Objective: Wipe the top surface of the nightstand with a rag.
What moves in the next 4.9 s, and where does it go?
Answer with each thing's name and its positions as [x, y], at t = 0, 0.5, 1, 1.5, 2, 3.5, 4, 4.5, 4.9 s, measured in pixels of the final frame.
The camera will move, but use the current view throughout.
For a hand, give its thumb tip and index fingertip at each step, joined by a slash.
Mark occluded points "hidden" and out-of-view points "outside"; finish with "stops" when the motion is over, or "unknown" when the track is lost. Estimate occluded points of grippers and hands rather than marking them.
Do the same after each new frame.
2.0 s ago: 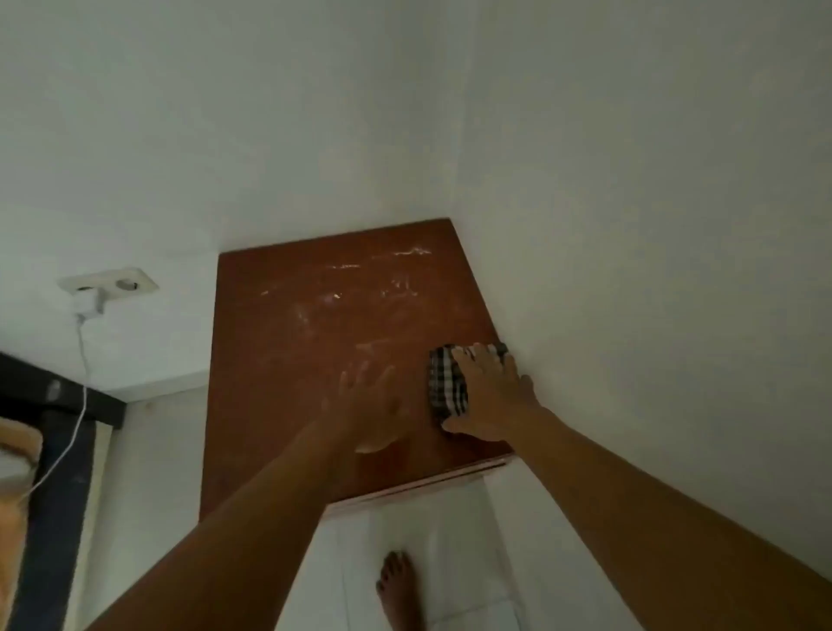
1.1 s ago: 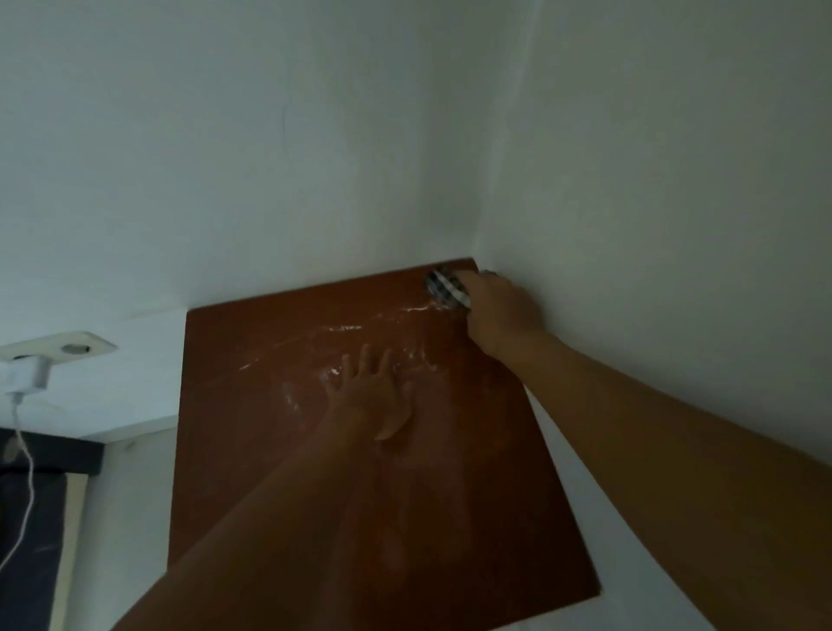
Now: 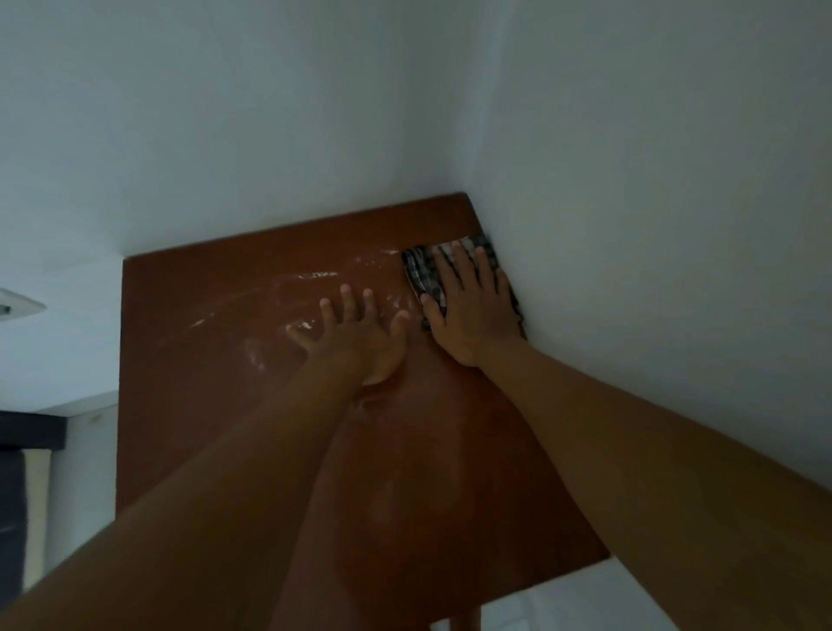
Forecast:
black and white checkered rag: [455, 276] [499, 397] [548, 524] outside [388, 296] [397, 375] [432, 519] [466, 605] outside
left hand: [406, 310]/[368, 286] [406, 328]/[367, 298] [456, 513]/[407, 453] [440, 567]/[391, 499] [360, 391]/[325, 347] [352, 357]/[324, 324] [373, 529]/[335, 469] outside/[320, 573] outside/[270, 591]
right hand: [425, 295]/[442, 248] [465, 420]/[484, 361] [521, 573]/[525, 492] outside [418, 317]/[391, 260] [371, 393]/[390, 330] [413, 547]/[424, 468] outside/[457, 586] outside

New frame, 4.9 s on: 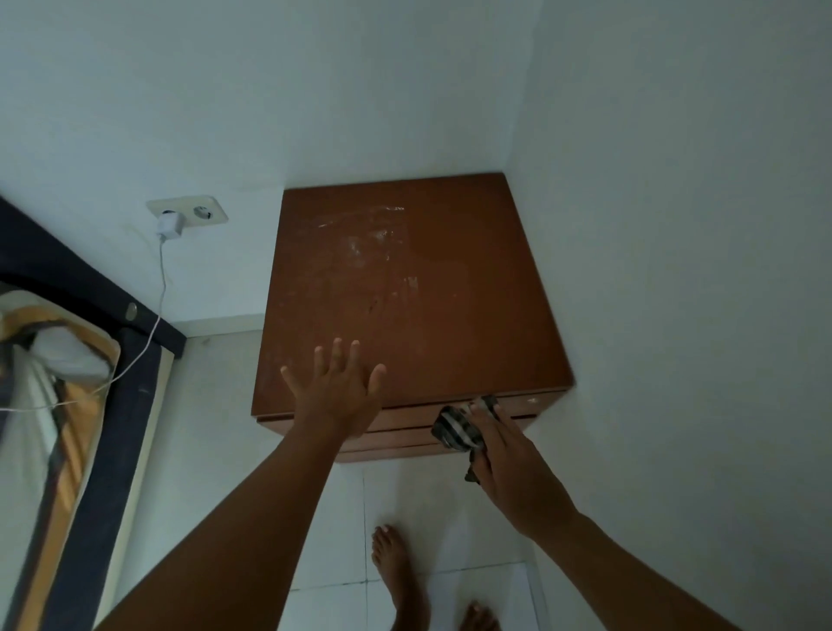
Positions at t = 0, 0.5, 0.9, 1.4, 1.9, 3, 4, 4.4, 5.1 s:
black and white checkered rag: [463, 428] [388, 200] [379, 184] [385, 210] [395, 281] [403, 449] [330, 197] [335, 212] [347, 314]
left hand: [382, 364]/[356, 339] [361, 267]/[343, 250] [351, 239]/[339, 224] [352, 240]/[339, 225] [355, 287]/[336, 271] [324, 379]/[305, 355] [300, 252]/[292, 236] [306, 253]/[293, 236] [295, 316]/[279, 302]
right hand: [476, 447]/[473, 417] [394, 214]/[399, 188] [379, 192]/[385, 174] [375, 218]/[383, 196] [382, 292]/[390, 260] [425, 484]/[411, 434] [327, 206]/[326, 188] [324, 221]/[327, 199] [332, 329]/[335, 296]

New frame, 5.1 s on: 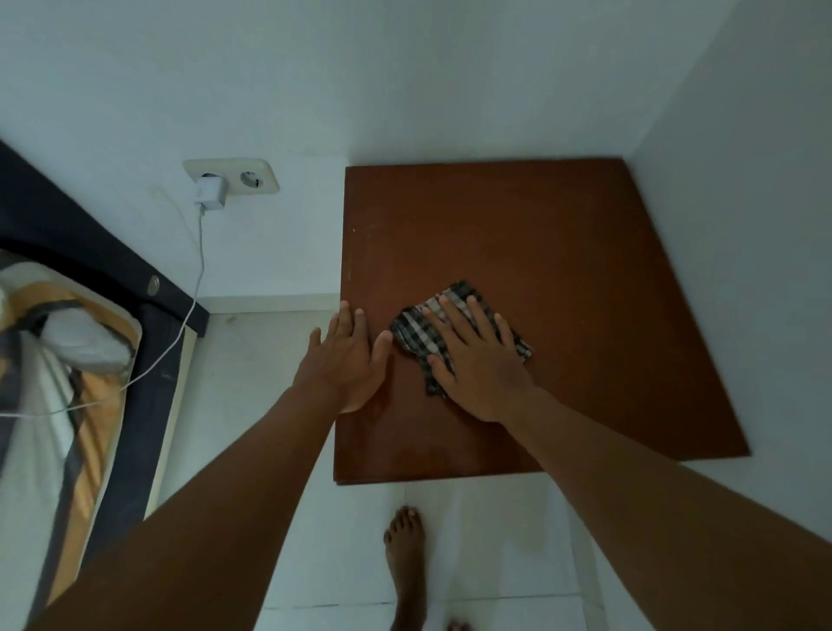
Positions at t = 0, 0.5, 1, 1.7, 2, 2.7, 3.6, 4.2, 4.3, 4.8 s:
black and white checkered rag: [449, 333] [464, 447] [470, 495] [348, 182] [366, 182] [371, 199] [366, 239] [364, 319] [366, 348] [371, 439]
left hand: [387, 334]/[358, 308] [384, 413]/[354, 380] [327, 411]/[302, 374] [311, 190]/[298, 177] [340, 173]/[333, 188] [350, 183]/[350, 157] [345, 215]/[347, 185] [343, 276]/[334, 243] [346, 277]/[337, 247] [352, 289]/[322, 261]
right hand: [431, 352]/[432, 307] [460, 487]/[441, 432] [500, 508]/[467, 465] [378, 193]/[350, 165] [376, 202]/[352, 183] [369, 225]/[354, 191] [363, 268]/[347, 238] [364, 355]/[340, 319] [365, 386]/[337, 348] [374, 478]/[342, 454]

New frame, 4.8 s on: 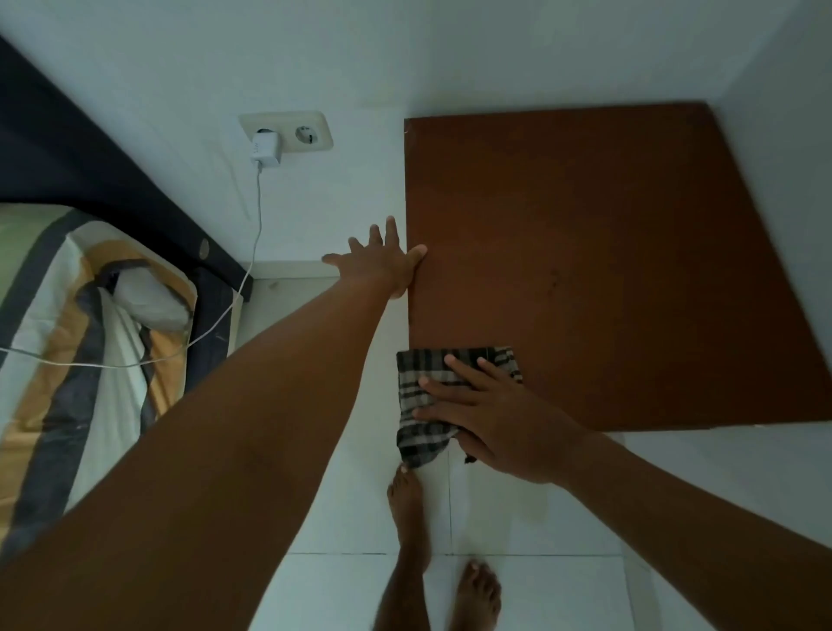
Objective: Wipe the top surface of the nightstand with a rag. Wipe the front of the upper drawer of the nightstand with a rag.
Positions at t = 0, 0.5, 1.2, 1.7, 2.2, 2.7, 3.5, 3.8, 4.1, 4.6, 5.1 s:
black and white checkered rag: [449, 394] [459, 301] [420, 126] [428, 186] [445, 226] [469, 295] [484, 543] [531, 537] [577, 473] [600, 450] [592, 459]
wooden drawer with a silver lock: [622, 436] [622, 436] [622, 436] [622, 436] [622, 436] [622, 436] [622, 436] [622, 436] [622, 436] [607, 430] [604, 432]
left hand: [419, 246]/[386, 219] [400, 230]/[362, 192] [427, 239]/[385, 213] [426, 234]/[386, 224] [418, 260]/[383, 244] [412, 263]/[382, 242] [433, 309]/[381, 294] [416, 387]/[383, 359] [432, 428]/[402, 409] [438, 411]/[408, 419] [436, 406]/[403, 423]
right hand: [454, 431]/[420, 408] [480, 302]/[452, 288] [411, 147]/[398, 124] [422, 211]/[401, 190] [437, 246]/[415, 216] [467, 324]/[436, 292] [521, 568]/[479, 516] [566, 589]/[538, 528] [612, 512]/[596, 448] [629, 489]/[628, 424] [624, 486]/[601, 437]

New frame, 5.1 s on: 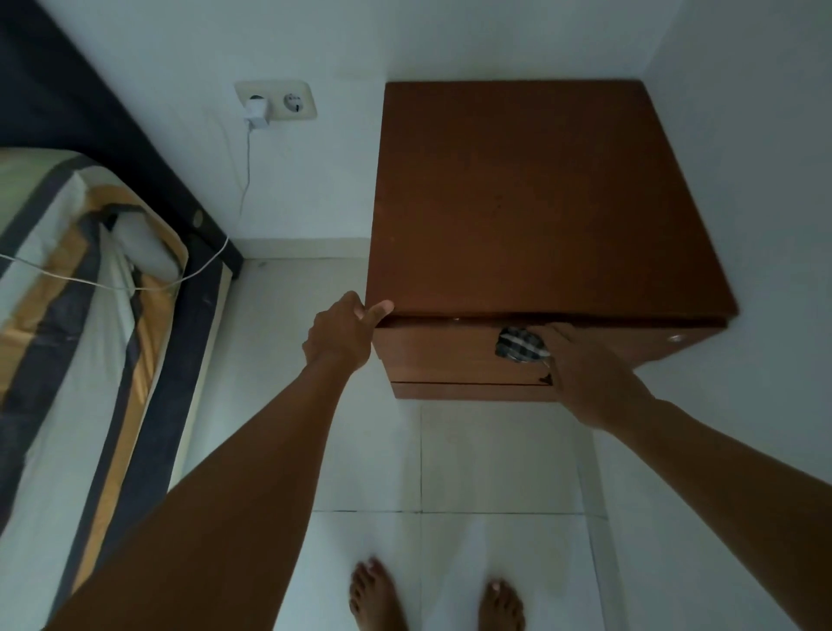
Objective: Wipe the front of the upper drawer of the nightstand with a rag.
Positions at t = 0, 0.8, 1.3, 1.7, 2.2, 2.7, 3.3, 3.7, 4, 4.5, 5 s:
black and white checkered rag: [524, 346] [379, 193] [403, 247] [437, 297] [422, 341] [552, 342] [671, 336] [670, 333] [593, 311] [510, 328] [541, 341]
left hand: [388, 297]/[362, 321] [380, 364]/[368, 320] [381, 360]/[368, 319] [383, 359]/[369, 317] [369, 373]/[371, 319] [394, 371]/[375, 316] [436, 363]/[416, 317] [420, 350]/[398, 320] [425, 366]/[396, 318] [437, 369]/[397, 310] [425, 370]/[400, 311]
right hand: [550, 367]/[531, 326] [409, 203]/[377, 172] [405, 273]/[377, 247] [463, 307]/[439, 285] [409, 379]/[400, 330] [546, 369]/[547, 327] [674, 367]/[676, 337] [673, 362]/[674, 325] [599, 341]/[593, 296] [522, 361]/[503, 319] [528, 363]/[516, 327]

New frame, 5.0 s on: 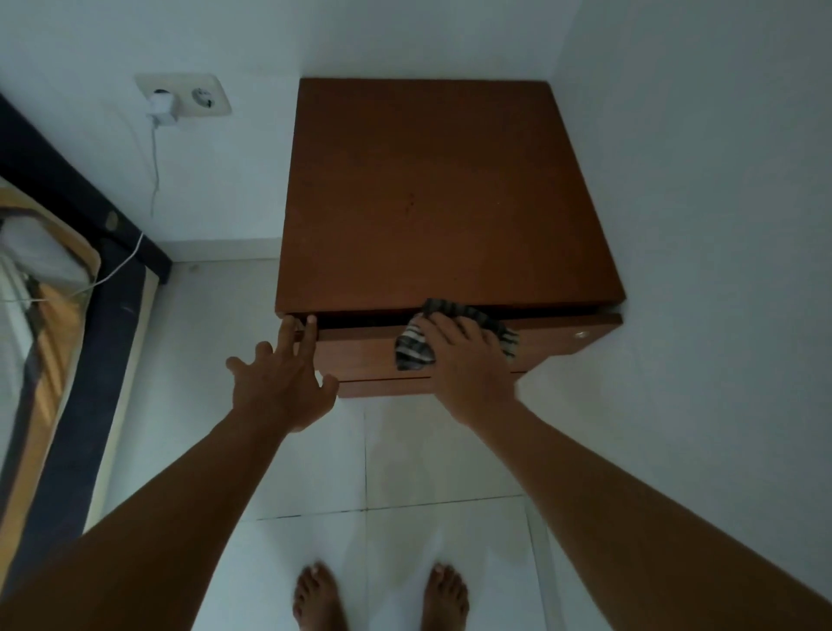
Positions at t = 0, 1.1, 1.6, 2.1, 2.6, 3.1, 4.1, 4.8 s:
black and white checkered rag: [449, 334] [430, 352] [367, 346] [544, 334] [460, 365] [428, 354] [353, 373] [528, 353]
left hand: [336, 370]/[310, 312] [283, 372]/[292, 336] [312, 399]/[298, 340] [325, 390]/[300, 336] [316, 385]/[299, 335] [319, 388]/[298, 338] [325, 390]/[297, 340] [330, 391]/[298, 342]
right hand: [437, 356]/[426, 322] [438, 379]/[438, 339] [351, 371]/[350, 332] [524, 355]/[547, 319] [461, 385]/[466, 362] [403, 370]/[413, 346] [328, 391]/[313, 375] [504, 365]/[535, 348]

